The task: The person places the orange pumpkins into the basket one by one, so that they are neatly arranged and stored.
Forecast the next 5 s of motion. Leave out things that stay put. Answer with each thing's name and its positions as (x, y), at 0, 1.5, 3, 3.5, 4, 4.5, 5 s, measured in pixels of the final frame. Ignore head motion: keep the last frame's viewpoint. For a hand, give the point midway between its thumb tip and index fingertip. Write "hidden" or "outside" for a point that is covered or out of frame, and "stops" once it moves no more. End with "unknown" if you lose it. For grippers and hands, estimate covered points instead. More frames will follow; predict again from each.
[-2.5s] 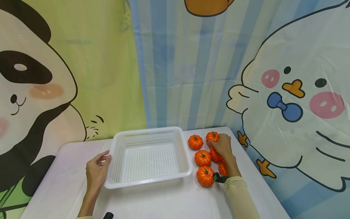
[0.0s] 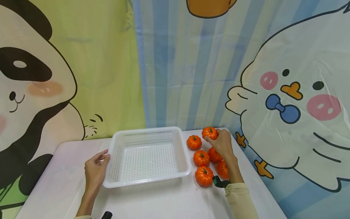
small orange pumpkin: (210, 134) (198, 135) (174, 143) (167, 147) (159, 153) (152, 157) (147, 161)
right hand: (208, 136) (199, 135) (173, 143) (167, 148) (158, 154) (150, 158) (145, 161)

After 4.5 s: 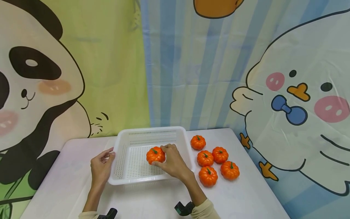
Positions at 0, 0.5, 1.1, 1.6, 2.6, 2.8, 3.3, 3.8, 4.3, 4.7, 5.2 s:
small orange pumpkin: (156, 156) (151, 160) (144, 163) (139, 166) (134, 169) stops
right hand: (154, 156) (149, 160) (142, 165) (137, 171) (134, 173) (133, 174) (132, 171) (133, 169) (141, 160) (149, 153) (159, 144)

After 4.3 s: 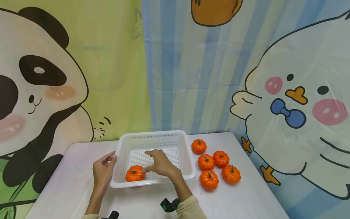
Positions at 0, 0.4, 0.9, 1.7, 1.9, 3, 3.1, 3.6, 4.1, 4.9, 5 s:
right hand: (142, 163) (149, 156) (160, 147) (184, 139) (188, 138) (197, 139) (197, 139) (198, 140) (199, 142) stops

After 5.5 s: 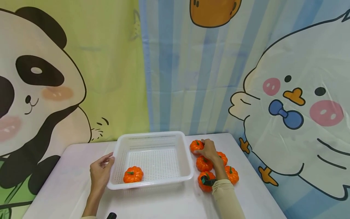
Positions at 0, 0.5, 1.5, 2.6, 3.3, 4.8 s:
small orange pumpkin: (197, 147) (197, 146) (197, 146) (199, 142) (199, 138) (192, 136)
right hand: (198, 146) (198, 146) (198, 146) (199, 141) (199, 139) (192, 137)

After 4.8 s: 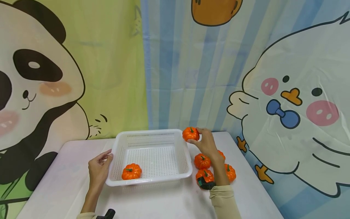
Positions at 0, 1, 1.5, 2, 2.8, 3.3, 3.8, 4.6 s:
small orange pumpkin: (191, 134) (180, 138) (176, 137) (169, 138) (161, 141) (155, 142) (151, 143) (144, 146)
right hand: (190, 135) (180, 139) (176, 138) (168, 139) (160, 140) (154, 142) (148, 147) (142, 150)

